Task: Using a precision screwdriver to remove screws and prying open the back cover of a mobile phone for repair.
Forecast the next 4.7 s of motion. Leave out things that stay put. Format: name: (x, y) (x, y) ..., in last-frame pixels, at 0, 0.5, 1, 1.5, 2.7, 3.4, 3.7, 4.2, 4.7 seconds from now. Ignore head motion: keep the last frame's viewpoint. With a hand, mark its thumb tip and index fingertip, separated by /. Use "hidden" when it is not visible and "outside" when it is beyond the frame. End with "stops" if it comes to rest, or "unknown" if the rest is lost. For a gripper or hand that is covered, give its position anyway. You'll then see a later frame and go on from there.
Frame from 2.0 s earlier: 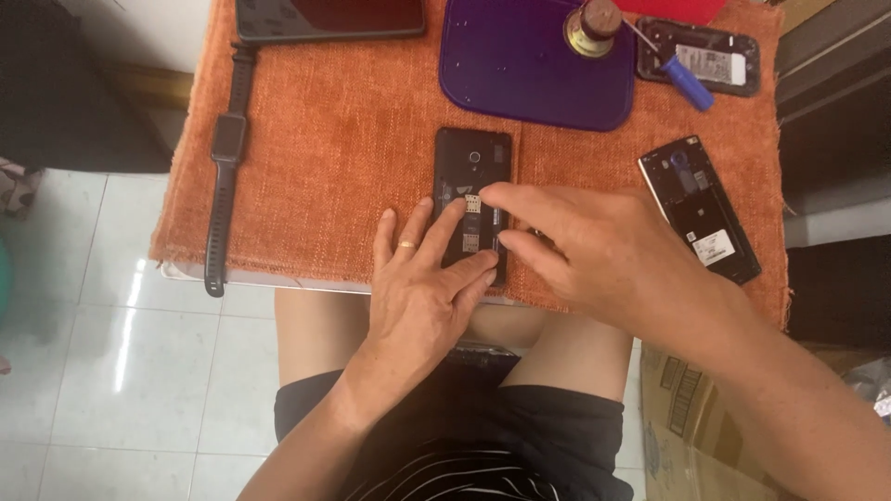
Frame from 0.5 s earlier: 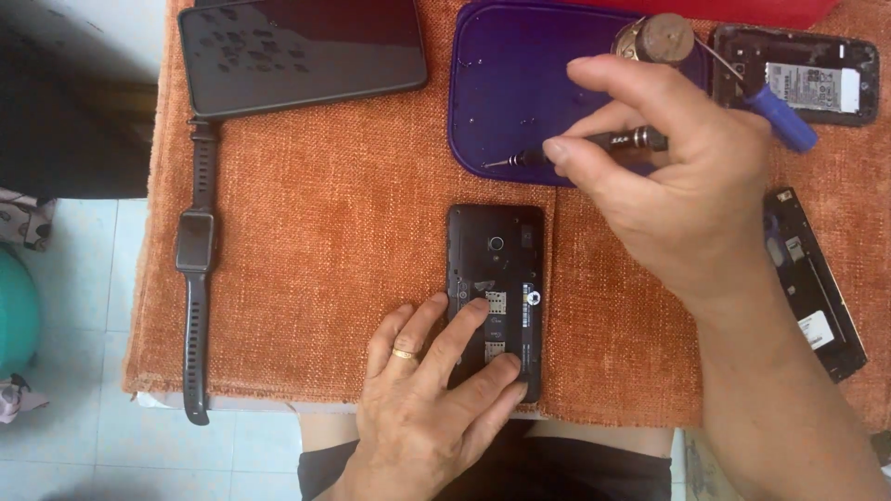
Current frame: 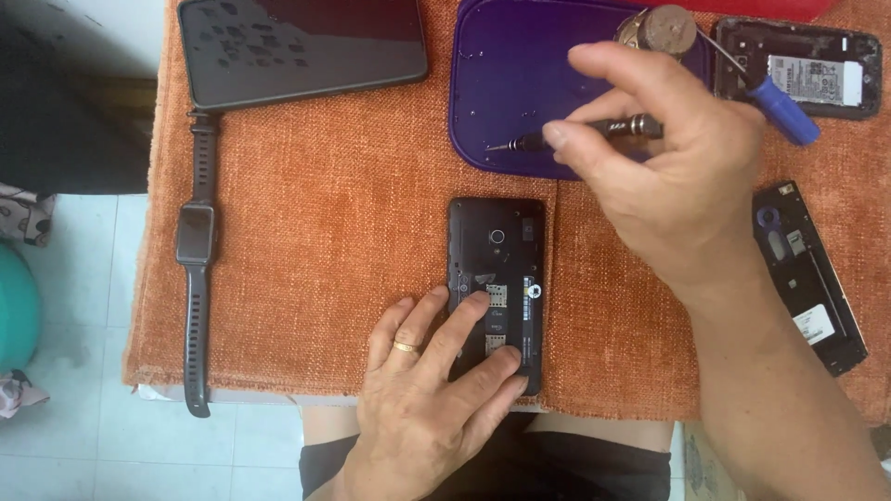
black and silver precision screwdriver: (588, 132) (587, 122) (565, 170) (543, 223) (550, 233) (473, 263) (479, 262) (466, 267) (471, 251)
left hand: (529, 372)/(512, 355) (522, 378)/(499, 356) (488, 372)/(468, 340) (488, 370)/(459, 349) (490, 364)/(458, 342) (488, 372)/(463, 345) (491, 396)/(480, 362) (491, 396)/(478, 364) (536, 399)/(478, 328)
right hand: (555, 116)/(574, 55) (607, 80)/(605, 72) (565, 144)/(567, 102) (529, 205)/(530, 154) (533, 216)/(529, 176) (450, 269)/(393, 215) (450, 267)/(393, 230) (454, 272)/(381, 245) (463, 268)/(386, 234)

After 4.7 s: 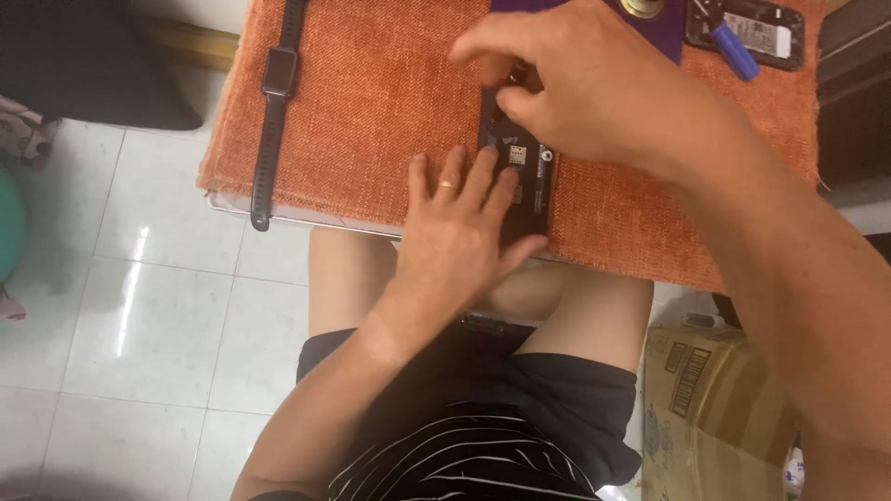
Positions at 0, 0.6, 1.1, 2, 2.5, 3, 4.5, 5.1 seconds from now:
right hand: (511, 91)/(456, 60) (508, 97)/(462, 70) (517, 92)/(464, 63) (489, 90)/(461, 68) (499, 89)/(451, 72) (518, 91)/(451, 67) (497, 68)/(486, 56) (502, 68)/(466, 43)

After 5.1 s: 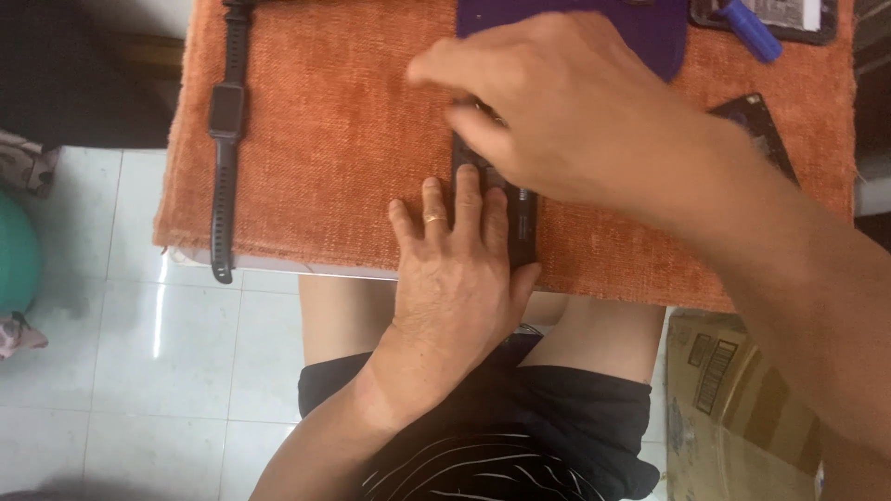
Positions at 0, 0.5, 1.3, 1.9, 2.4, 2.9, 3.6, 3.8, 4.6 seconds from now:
right hand: (457, 100)/(415, 72) (452, 100)/(445, 84) (446, 116)/(455, 104) (455, 108)/(494, 103) (459, 123)/(399, 88) (489, 120)/(386, 99) (453, 112)/(422, 80) (470, 128)/(397, 93) (484, 120)/(385, 96)

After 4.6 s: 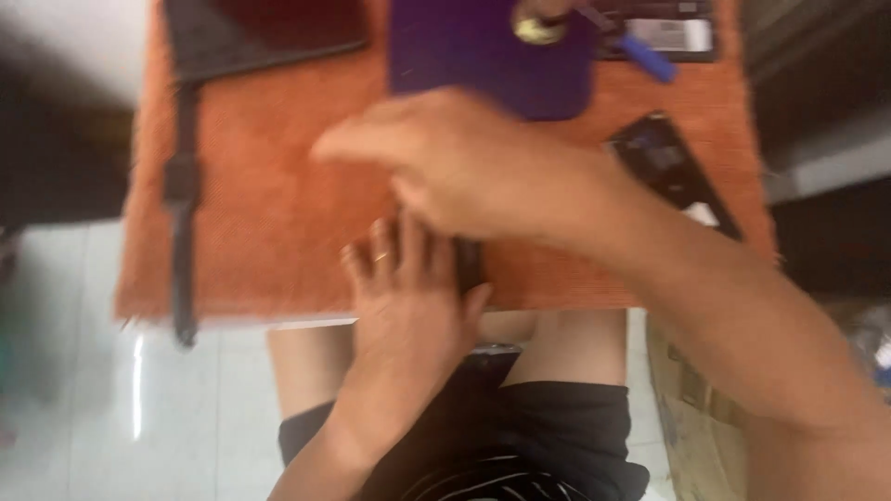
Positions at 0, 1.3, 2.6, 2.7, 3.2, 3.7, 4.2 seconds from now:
black and silver precision screwdriver: hidden hidden (409, 167) (406, 156) (400, 160) (409, 131) (404, 154)
right hand: (410, 166)/(317, 156) (373, 158)/(350, 139) (407, 176)/(326, 152) (375, 169)/(330, 129) (406, 173)/(327, 136) (382, 146)/(431, 154) (381, 169)/(330, 124)

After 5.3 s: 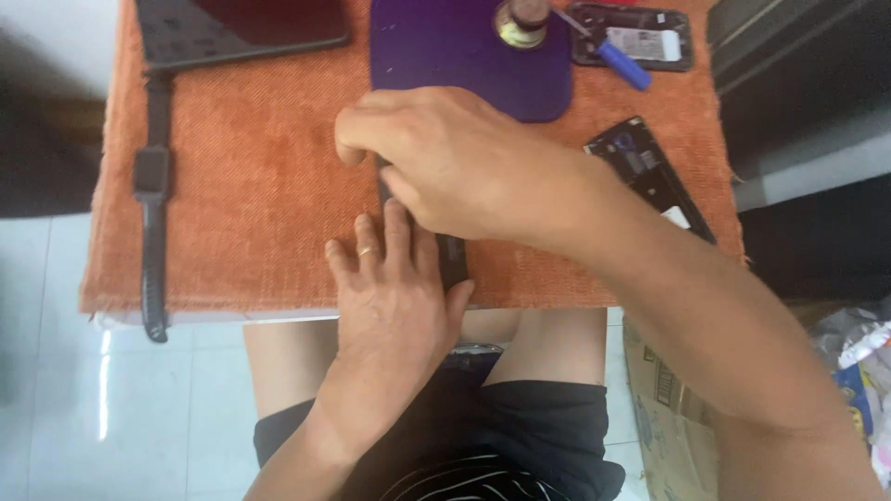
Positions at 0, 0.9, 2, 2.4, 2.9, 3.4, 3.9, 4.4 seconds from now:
right hand: (411, 164)/(375, 170) (367, 152)/(318, 129) (370, 169)/(335, 133) (372, 157)/(326, 121) (364, 167)/(355, 153) (396, 173)/(313, 146) (386, 164)/(325, 123) (368, 158)/(336, 114)

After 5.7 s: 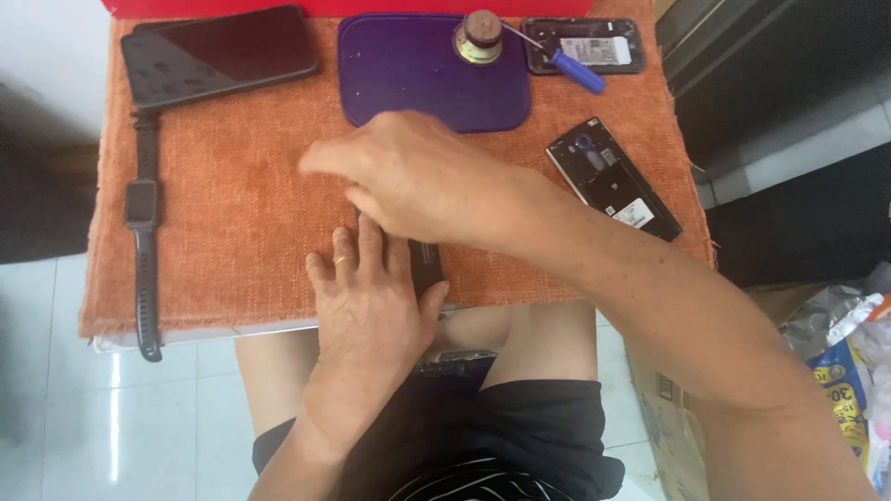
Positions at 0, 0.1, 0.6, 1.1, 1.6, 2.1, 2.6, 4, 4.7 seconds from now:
black and silver precision screwdriver: hidden hidden hidden (361, 165) (363, 162) (407, 54) (455, 15) (425, 42) (446, 43)
left hand: (439, 287)/(387, 224) (440, 288)/(391, 227) (446, 286)/(390, 224) (449, 284)/(394, 223) (450, 284)/(393, 225) (445, 276)/(392, 231) (446, 278)/(393, 230) (382, 246)/(364, 237) (380, 244)/(365, 233)
right hand: (357, 187)/(309, 172) (347, 172)/(348, 164) (341, 174)/(297, 150) (332, 178)/(309, 143) (332, 176)/(312, 142) (386, 48)/(397, 47) (466, 1)/outside (420, 44)/outside (438, 32)/(448, 29)

